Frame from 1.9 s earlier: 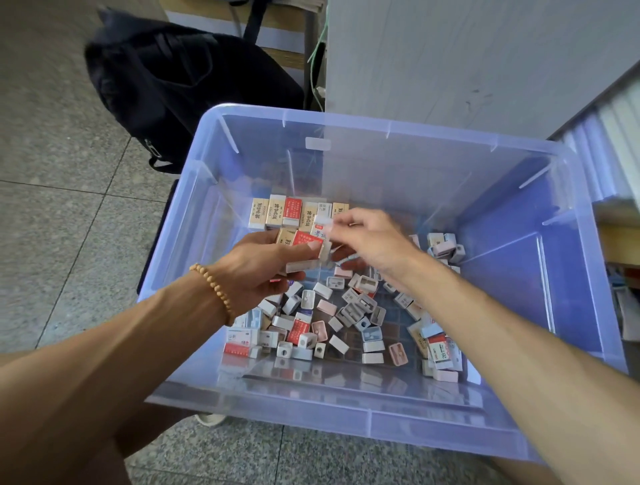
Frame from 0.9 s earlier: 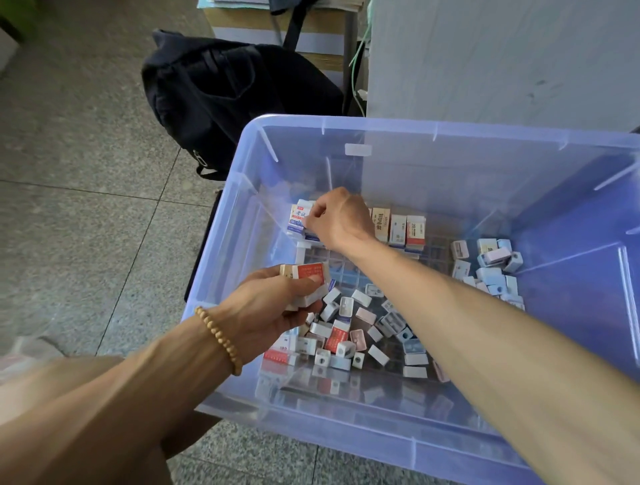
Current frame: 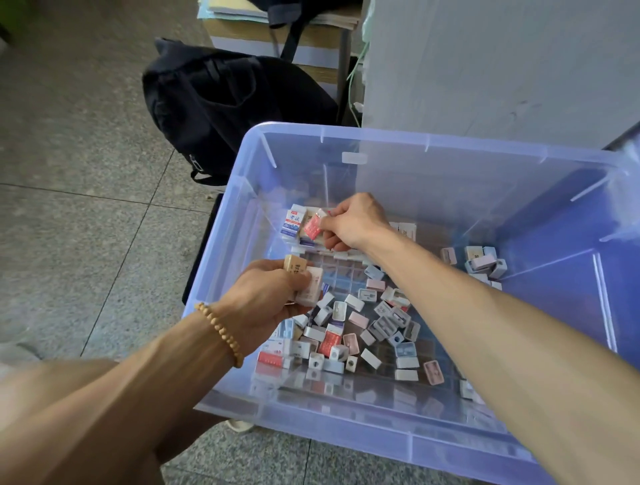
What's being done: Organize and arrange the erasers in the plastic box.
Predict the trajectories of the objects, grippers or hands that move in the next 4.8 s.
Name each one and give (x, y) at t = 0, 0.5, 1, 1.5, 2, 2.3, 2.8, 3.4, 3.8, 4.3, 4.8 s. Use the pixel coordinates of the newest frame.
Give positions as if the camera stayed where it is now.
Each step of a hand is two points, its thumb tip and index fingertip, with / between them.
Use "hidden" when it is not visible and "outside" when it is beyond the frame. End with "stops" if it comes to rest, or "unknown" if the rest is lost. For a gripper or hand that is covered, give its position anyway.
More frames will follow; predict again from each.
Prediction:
white sleeved eraser: (311, 285) (314, 278) (322, 262) (323, 221) stops
tan eraser: (295, 265) (293, 264) (300, 254) (315, 269) (337, 255) (348, 229) (339, 223) stops
left hand: (308, 279)/(311, 275) (306, 277)/(309, 268) (310, 261)/(321, 263) (318, 257)/(317, 261) (347, 244)/(331, 243) (322, 238)/(324, 222) (311, 229)/(320, 214) (340, 248)/(341, 232) (364, 323)/(372, 285) (376, 338)/(392, 275) (376, 331)/(385, 286)
right hand: (320, 223)/(324, 225) (323, 217)/(311, 217) (318, 283)/(320, 249) (318, 237)/(325, 206) (332, 285)/(333, 247) (351, 250)/(357, 214) (345, 241)/(342, 213) (369, 245)/(371, 237) (450, 301)/(446, 281) (439, 310)/(445, 256) (424, 282)/(461, 252)

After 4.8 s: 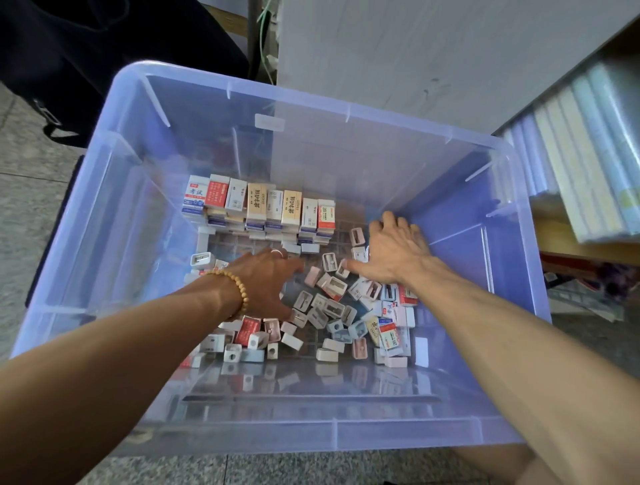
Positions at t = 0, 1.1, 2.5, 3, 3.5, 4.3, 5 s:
white sleeved eraser: hidden hidden (345, 301) (355, 305) (353, 288) (303, 194) (306, 191)
tan eraser: hidden hidden hidden hidden (339, 311) (285, 204) (315, 216)
white sleeved eraser: hidden hidden hidden hidden hidden (249, 261) (236, 226)
cream eraser with red end: hidden hidden hidden hidden hidden (258, 276) (252, 237)
left hand: (297, 313)/(305, 266) (274, 323)/(296, 295) (283, 301)/(294, 293) (290, 297)/(317, 274) (290, 306)/(318, 283) (256, 281)/(261, 250) (252, 243)/(243, 213)
right hand: (343, 260)/(376, 229) (340, 313)/(332, 266) (333, 324)/(339, 305) (366, 319)/(353, 309) (343, 307)/(345, 299) (281, 203)/(289, 207) (304, 191)/(300, 211)

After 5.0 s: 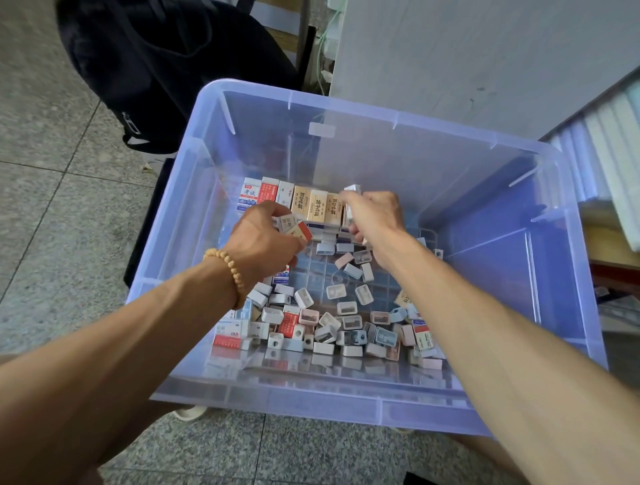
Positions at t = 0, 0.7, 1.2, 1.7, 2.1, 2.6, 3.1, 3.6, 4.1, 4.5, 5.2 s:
white sleeved eraser: (351, 193) (337, 204) stops
tan eraser: (355, 217) (385, 230) (362, 214) (355, 212) stops
white sleeved eraser: (285, 224) (295, 217) (303, 216) (307, 216) (315, 217) (355, 230) (366, 214) hidden hidden hidden (368, 214)
cream eraser with red end: (299, 234) (307, 227) (314, 227) (317, 228) (324, 230) (351, 250) (330, 236) (326, 223) (283, 194) (251, 192) (249, 190)
left hand: (300, 240)/(291, 212) (306, 233)/(299, 203) (317, 234)/(306, 204) (319, 233)/(307, 213) (328, 238)/(320, 225) (354, 257)/(346, 243) (326, 241)/(322, 236) (324, 234)/(316, 233) (289, 272)/(277, 270) (287, 282)/(276, 276) (279, 316)/(276, 283)
right hand: (347, 193)/(342, 212) (385, 200)/(359, 215) (360, 213)/(378, 199) (365, 206)/(366, 214) (358, 202)/(360, 213) (348, 232)/(344, 235) (363, 206)/(370, 208) (324, 235)/(331, 212) (274, 208)/(286, 180) (256, 203)/(266, 172) (307, 310)/(300, 288)

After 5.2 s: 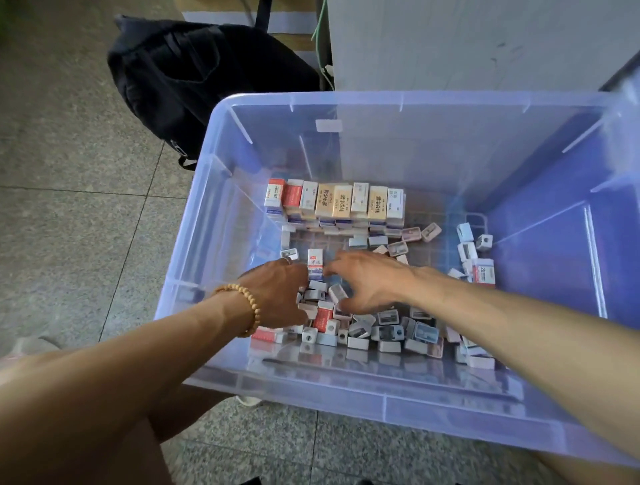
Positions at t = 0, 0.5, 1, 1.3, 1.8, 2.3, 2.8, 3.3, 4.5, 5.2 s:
white and blue eraser with red logo: (315, 263) (336, 280) (357, 297) (327, 298) (322, 299) (361, 270) (397, 242) (386, 240) (378, 206) (373, 199)
red sleeved eraser: (323, 317) (323, 317) (323, 317) (323, 317) (326, 326) (367, 301) (388, 274) (374, 271) (349, 215) (354, 205)
white and blue eraser with red logo: hidden hidden hidden hidden hidden hidden hidden hidden (332, 235) (330, 214)
tan eraser: hidden hidden hidden hidden hidden hidden (333, 326) (344, 302) (300, 218) (286, 225)
white sleeved eraser: hidden hidden hidden hidden hidden hidden hidden (339, 321) (300, 257) (293, 269)
left hand: (309, 311)/(306, 280) (295, 336)/(311, 292) (282, 337)/(314, 294) (271, 328)/(309, 283) (276, 333)/(308, 295) (284, 336)/(311, 308) (319, 341)/(336, 319) (343, 329)/(350, 314) (325, 235)/(321, 232) (306, 225)/(306, 240)
right hand: (340, 305)/(333, 284) (339, 303)/(319, 278) (362, 291)/(344, 284) (327, 296)/(319, 292) (330, 326)/(310, 282) (365, 306)/(349, 261) (382, 284)/(383, 255) (367, 280)/(368, 252) (351, 215)/(347, 214) (335, 221)/(346, 212)

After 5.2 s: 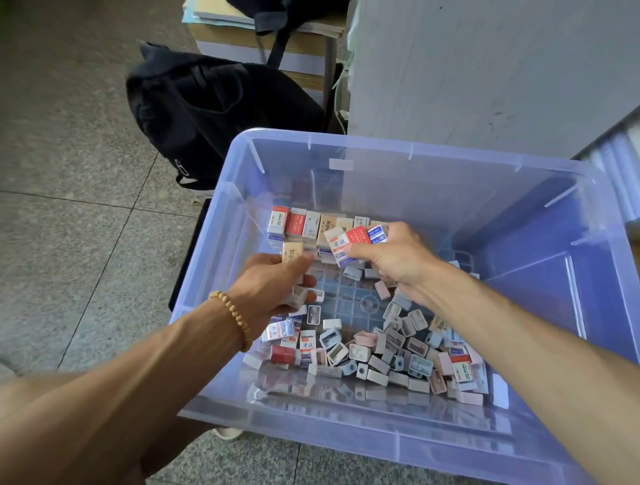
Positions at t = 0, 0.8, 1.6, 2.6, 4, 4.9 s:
white and blue eraser with red logo: (377, 234) (343, 212) hidden (328, 225) stops
red sleeved eraser: (357, 238) (320, 224) (311, 222) stops
white and blue eraser with red logo: (340, 247) (295, 220) stops
tan eraser: (292, 253) (293, 262) (297, 259) (311, 256) (334, 246) (360, 230)
white sleeved eraser: (296, 297) (288, 308) (290, 301) (300, 290) hidden (333, 258)
left hand: (313, 255)/(310, 270) (296, 258)/(302, 270) (300, 253)/(306, 264) (314, 256)/(317, 262) (335, 246)/(333, 253) (339, 253)/(330, 239)
right hand: (339, 252)/(348, 244) (321, 210)/(326, 223) (333, 207)/(337, 227) (345, 220)/(335, 223) (353, 247)/(350, 218) (366, 237)/(370, 213)

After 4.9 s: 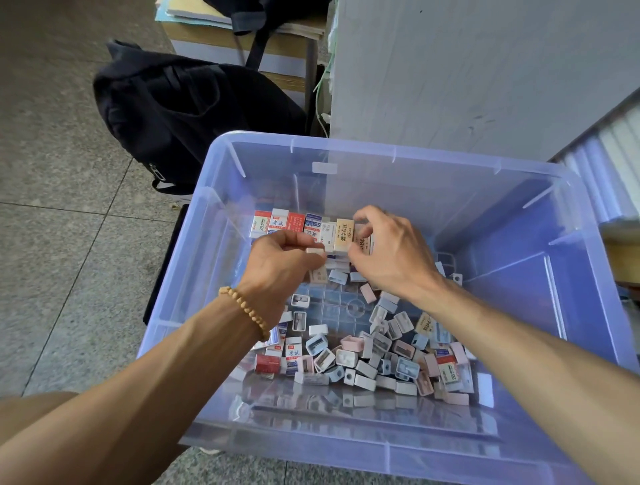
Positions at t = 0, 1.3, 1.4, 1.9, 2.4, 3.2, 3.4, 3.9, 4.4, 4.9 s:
white sleeved eraser: (317, 265) (360, 234) stops
bunch of white and blue erasers: (265, 339) (265, 339) (265, 339) (265, 339) (265, 339) (265, 339) (264, 343) (262, 340) (352, 289) (424, 308)
left hand: (323, 259)/(314, 245) (321, 247)/(329, 230) (321, 245)/(330, 226) (294, 251)/(330, 225) (311, 298)/(301, 289) (270, 400)/(262, 393) (271, 402)/(260, 393) (268, 401)/(260, 390) (330, 333)/(313, 321) (298, 361)/(300, 327)
right hand: (350, 241)/(354, 217) (361, 249)/(366, 235) (358, 246)/(364, 233) (359, 249)/(363, 227) (335, 263)/(339, 263) (266, 353)/(261, 321) (268, 359)/(266, 319) (258, 356)/(251, 341) (345, 290)/(335, 277) (395, 304)/(395, 294)

